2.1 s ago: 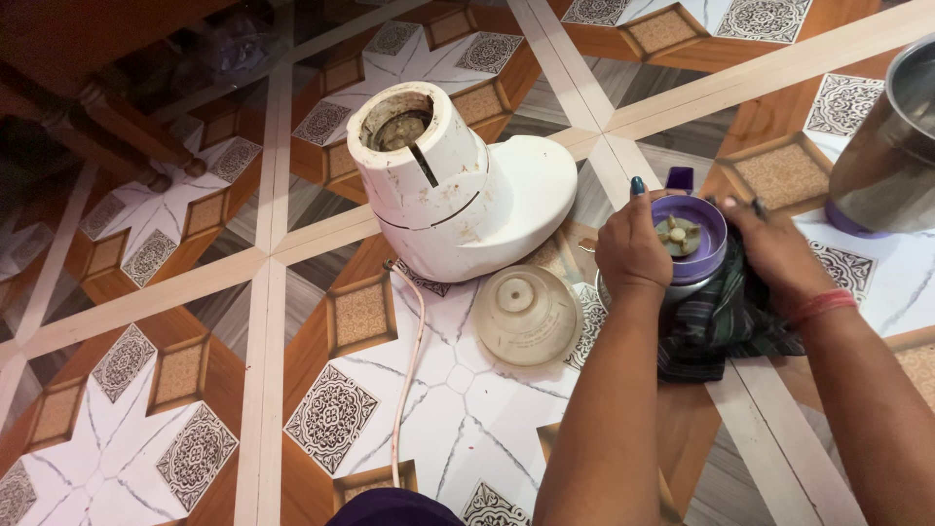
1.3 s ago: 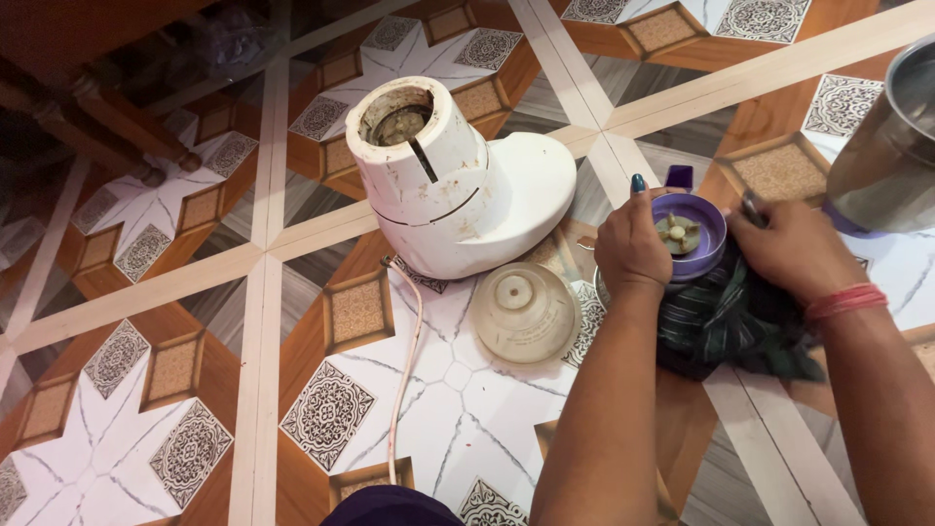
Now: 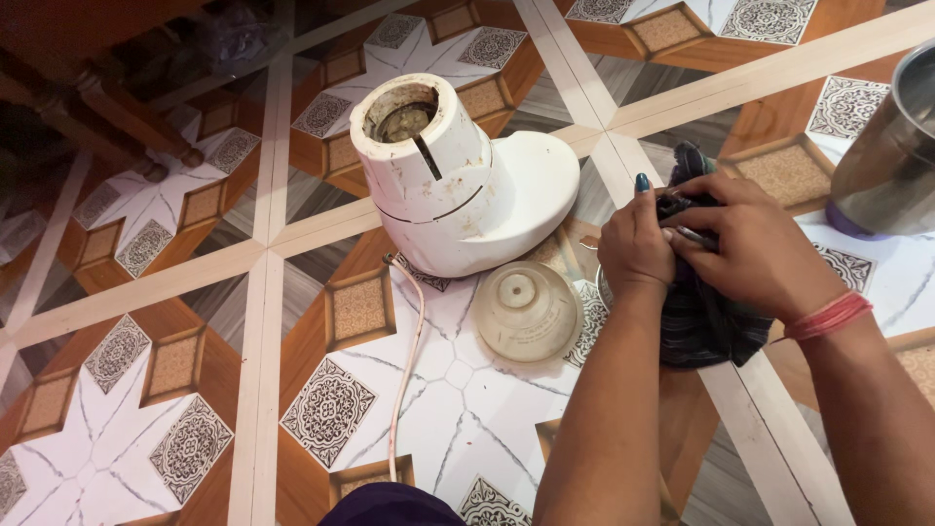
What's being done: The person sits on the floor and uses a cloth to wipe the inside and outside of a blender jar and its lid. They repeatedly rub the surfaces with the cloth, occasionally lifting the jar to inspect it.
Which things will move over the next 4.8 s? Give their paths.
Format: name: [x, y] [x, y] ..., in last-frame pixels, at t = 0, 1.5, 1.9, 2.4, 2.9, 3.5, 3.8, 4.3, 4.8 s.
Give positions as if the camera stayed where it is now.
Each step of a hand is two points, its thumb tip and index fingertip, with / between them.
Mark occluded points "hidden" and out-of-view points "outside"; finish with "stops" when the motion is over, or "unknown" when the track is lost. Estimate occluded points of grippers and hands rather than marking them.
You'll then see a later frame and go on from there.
right hand: [680, 246]/[671, 226] [677, 249]/[668, 221] [675, 229]/[671, 213] [682, 213]/[688, 198] [688, 226]/[697, 207] [696, 229]/[702, 215] [696, 226]/[712, 214] [703, 229]/[707, 205] [711, 190]/[719, 188]

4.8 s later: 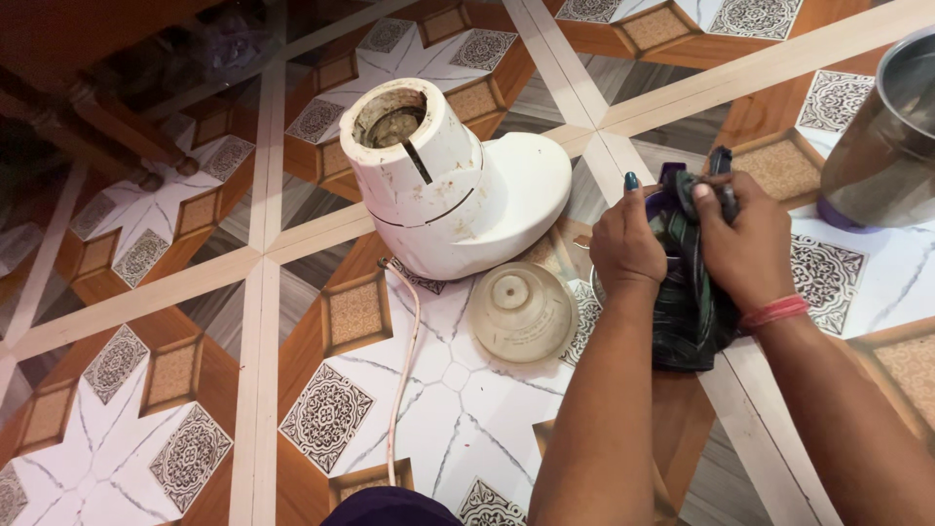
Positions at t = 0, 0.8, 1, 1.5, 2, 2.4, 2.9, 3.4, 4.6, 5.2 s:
dark striped cloth: [692, 292] [699, 303] [695, 306] [707, 293] [697, 305] [701, 300] [700, 297] [709, 310] [711, 323] [684, 302]
right hand: [699, 188]/[707, 186] [685, 205]/[696, 187] [675, 213]/[674, 186] [723, 186]/[731, 168] [672, 243]/[662, 218] [678, 234]/[675, 215] [685, 198]/[688, 185] [736, 224]/[728, 251] [730, 206]/[717, 234] [659, 211]/[661, 189]

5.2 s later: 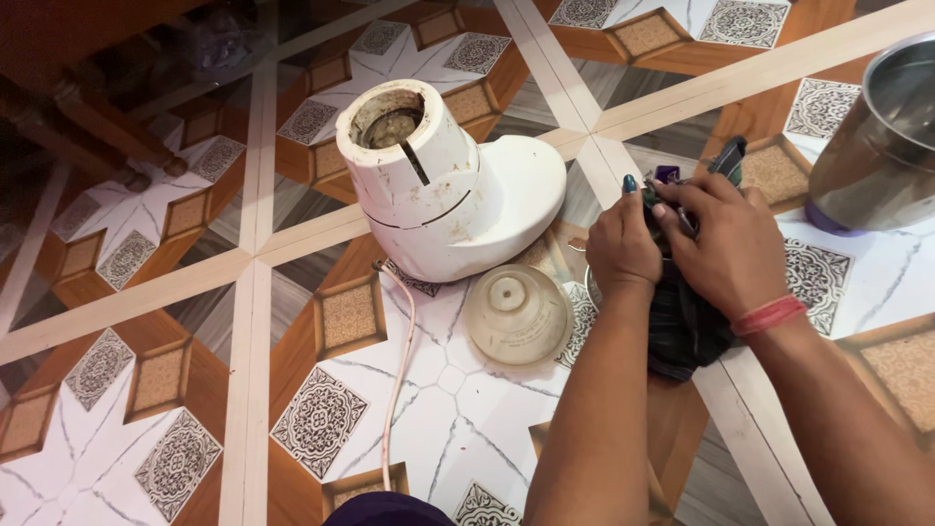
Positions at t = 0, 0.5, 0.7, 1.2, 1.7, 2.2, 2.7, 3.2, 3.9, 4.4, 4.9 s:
small steel blender jar with purple base and handle: [663, 257] [669, 255] [670, 255] [668, 250] [672, 253] [669, 251] [671, 251] [672, 252] [643, 250] [658, 244] [673, 255]
dark striped cloth: [685, 302] [689, 305] [692, 302] [691, 299] [698, 295] [689, 305] [692, 297] [699, 298] [702, 296] [701, 291] [724, 274]
left hand: [632, 185]/[646, 197] [633, 182]/[658, 190] [633, 183]/[661, 190] [632, 181]/[667, 187] [634, 180]/[666, 187] [634, 181]/[664, 189] [634, 182]/[660, 188] [633, 182]/[664, 189] [593, 205]/[627, 191] [597, 201]/[656, 201] [664, 153]/[676, 183]
right hand: [660, 212]/[662, 190] [659, 224]/[675, 207] [663, 223]/[674, 208] [676, 229]/[683, 219] [690, 209]/[693, 196] [663, 222]/[678, 209] [674, 204]/[683, 196] [695, 184]/[701, 183] [629, 250]/[626, 218] [681, 284]/[661, 250] [781, 194]/[779, 176]

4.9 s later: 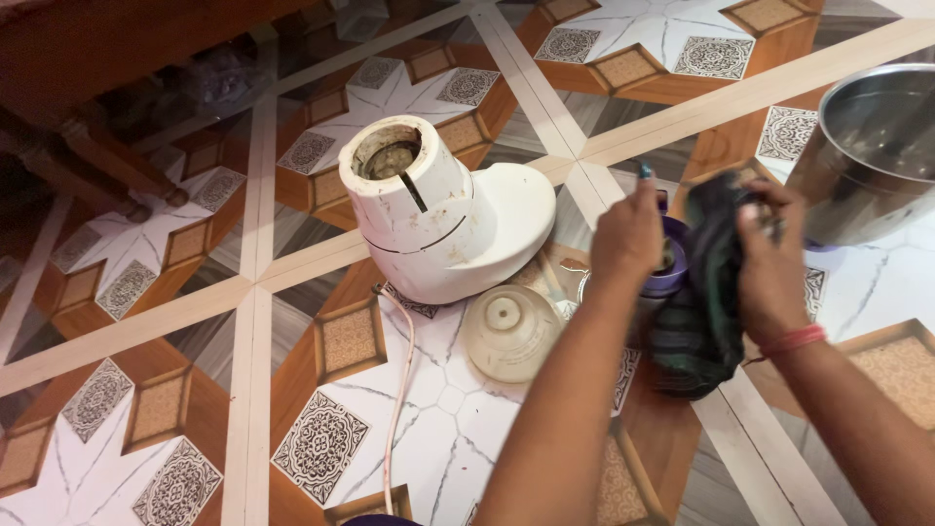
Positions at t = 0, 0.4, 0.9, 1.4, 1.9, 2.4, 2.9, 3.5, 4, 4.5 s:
dark striped cloth: [706, 289] [697, 317] [680, 313] [682, 314] [687, 332] [687, 327] [690, 313] [686, 337] [690, 316] [679, 312]
left hand: [646, 177]/[657, 204] [646, 181]/[660, 216] [639, 182]/[645, 218] [640, 187]/[650, 215] [643, 185]/[652, 216] [647, 180]/[655, 212] [647, 185]/[658, 217] [649, 183]/[659, 213] [647, 180]/[651, 212] [633, 194]/[651, 198]
right hand: [753, 215]/[751, 199] [714, 267]/[695, 270] [681, 236]/[681, 214] [688, 235]/[684, 219] [708, 257]/[706, 233] [713, 231]/[687, 219] [699, 221]/[696, 199] [704, 238]/[707, 259] [669, 242]/[665, 225] [665, 244]/[672, 232]

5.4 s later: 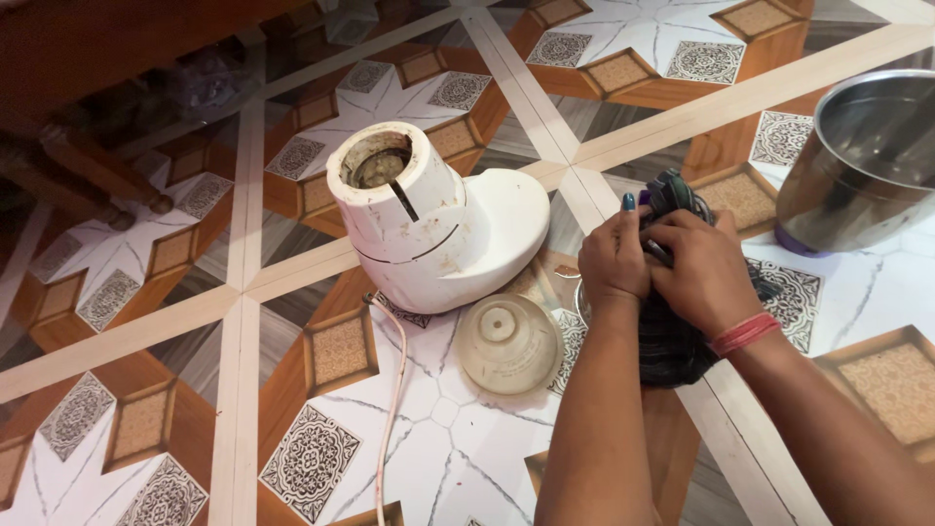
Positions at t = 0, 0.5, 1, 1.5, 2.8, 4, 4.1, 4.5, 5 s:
small steel blender jar with purple base and handle: [647, 275] [649, 276] [649, 277] [648, 275] [652, 269] [652, 274] [653, 277] [651, 275] [678, 267]
dark striped cloth: [673, 314] [673, 316] [672, 318] [671, 316] [706, 299] [664, 330] [660, 344] [686, 356] [695, 348]
left hand: [629, 207]/[642, 208] [628, 206]/[645, 209] [629, 203]/[650, 210] [627, 203]/[650, 209] [625, 202]/[651, 209] [624, 207]/[649, 212] [623, 206]/[649, 214] [625, 207]/[648, 214] [678, 200]/[672, 205]
right hand: [651, 261]/[647, 244] [658, 234]/[664, 226] [654, 247]/[653, 229] [659, 250]/[666, 236] [713, 203]/[725, 202] [699, 234]/[675, 244] [695, 247]/[680, 264] [689, 250]/[700, 269] [709, 243]/[710, 246]

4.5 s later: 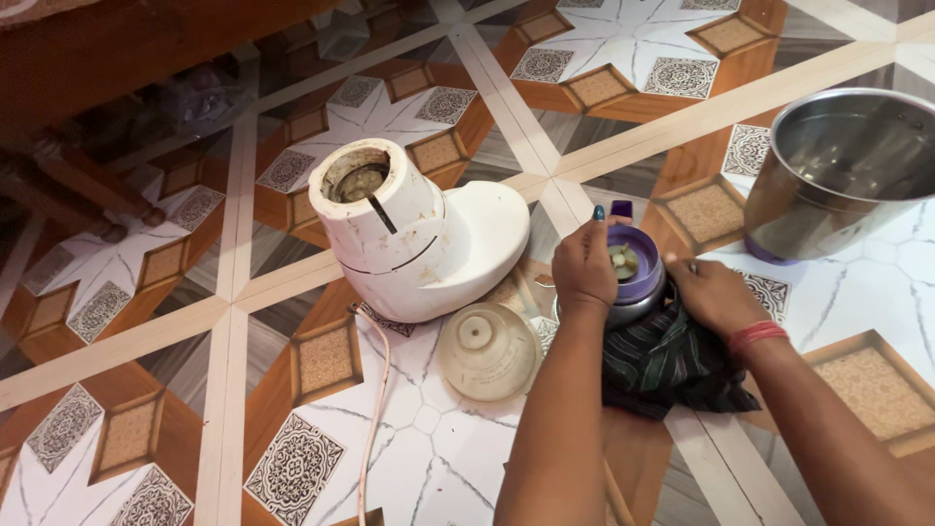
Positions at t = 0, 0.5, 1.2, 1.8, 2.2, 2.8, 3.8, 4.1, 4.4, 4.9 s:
small steel blender jar with purple base and handle: [627, 279] [654, 271] [669, 242] [625, 275] [632, 273] [606, 257] [662, 252] [643, 270] [640, 280] [585, 215]
dark striped cloth: [668, 358] [673, 349] [689, 324] [753, 364] [712, 320] [677, 323] [713, 320] [721, 311] [771, 310] [775, 322]
left hand: [600, 214]/[623, 221] [651, 207]/[647, 211] [615, 199]/[595, 221] [623, 199]/[611, 216] [637, 208]/[624, 224] [671, 196]/[656, 221] [735, 279]/[715, 272] [674, 306]/[655, 292] [617, 308]/[614, 291] [579, 259]/[574, 254]
right hand: [668, 254]/[680, 272] [683, 247]/[686, 250] [735, 262]/[717, 261] [766, 251]/[770, 254] [766, 214]/[752, 235] [684, 269]/[696, 229] [782, 221]/[783, 227] [759, 211]/[775, 211] [790, 218]/[855, 182] [786, 218]/[846, 208]

